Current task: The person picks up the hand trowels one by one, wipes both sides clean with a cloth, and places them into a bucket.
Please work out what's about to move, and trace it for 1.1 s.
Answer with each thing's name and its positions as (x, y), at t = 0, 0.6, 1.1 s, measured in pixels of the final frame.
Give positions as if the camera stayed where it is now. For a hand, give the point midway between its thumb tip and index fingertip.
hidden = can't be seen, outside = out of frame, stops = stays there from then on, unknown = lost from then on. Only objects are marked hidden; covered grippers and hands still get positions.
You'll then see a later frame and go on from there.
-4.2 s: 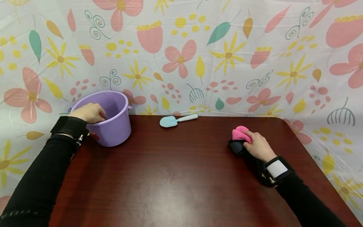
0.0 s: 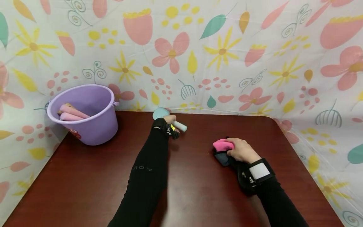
light blue trowel: (165, 117) (170, 122) (172, 119)
pink and dark gray cloth: (223, 151) (227, 141) (219, 124)
left hand: (180, 121) (176, 128) (174, 128)
right hand: (231, 147) (233, 132) (225, 112)

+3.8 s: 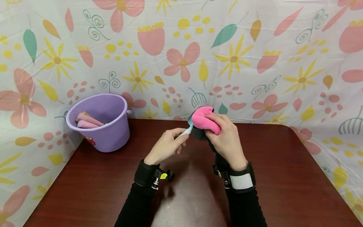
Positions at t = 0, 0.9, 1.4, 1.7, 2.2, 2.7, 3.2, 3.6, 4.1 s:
light blue trowel: (190, 129) (186, 135) (194, 132) (198, 132) (198, 129) (188, 132) (197, 115) (195, 130) (198, 129)
pink and dark gray cloth: (203, 125) (198, 130) (206, 129) (213, 126) (220, 122) (198, 127) (196, 133) (207, 127) (214, 126)
left hand: (195, 136) (196, 140) (198, 142) (198, 143) (199, 139) (197, 136) (196, 131) (200, 136) (201, 139)
right hand: (211, 123) (205, 127) (215, 123) (223, 120) (231, 116) (206, 126) (205, 131) (217, 124) (225, 121)

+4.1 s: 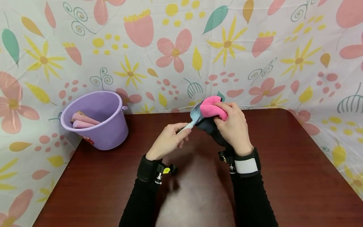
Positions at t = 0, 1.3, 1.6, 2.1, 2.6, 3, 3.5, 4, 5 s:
light blue trowel: (194, 120) (186, 105) (188, 105) (191, 119) (197, 116) (197, 111) (208, 122) (206, 122) (204, 116)
pink and dark gray cloth: (210, 116) (190, 129) (195, 128) (203, 121) (224, 117) (224, 117) (216, 117) (230, 111) (208, 117)
left hand: (198, 130) (187, 119) (189, 120) (195, 125) (196, 128) (198, 125) (203, 134) (200, 135) (200, 129)
right hand: (221, 110) (198, 125) (203, 122) (213, 110) (240, 101) (235, 102) (231, 100) (249, 94) (226, 100)

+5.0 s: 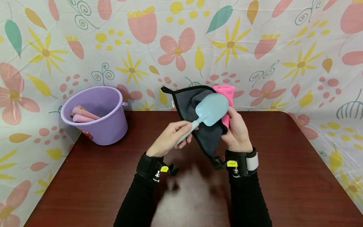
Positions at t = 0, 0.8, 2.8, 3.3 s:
light blue trowel: (205, 115) (197, 111) (205, 128) hidden
pink and dark gray cloth: (209, 117) (226, 110) hidden hidden
left hand: (200, 129) (195, 125) (199, 139) unknown
right hand: (227, 100) (242, 97) unknown

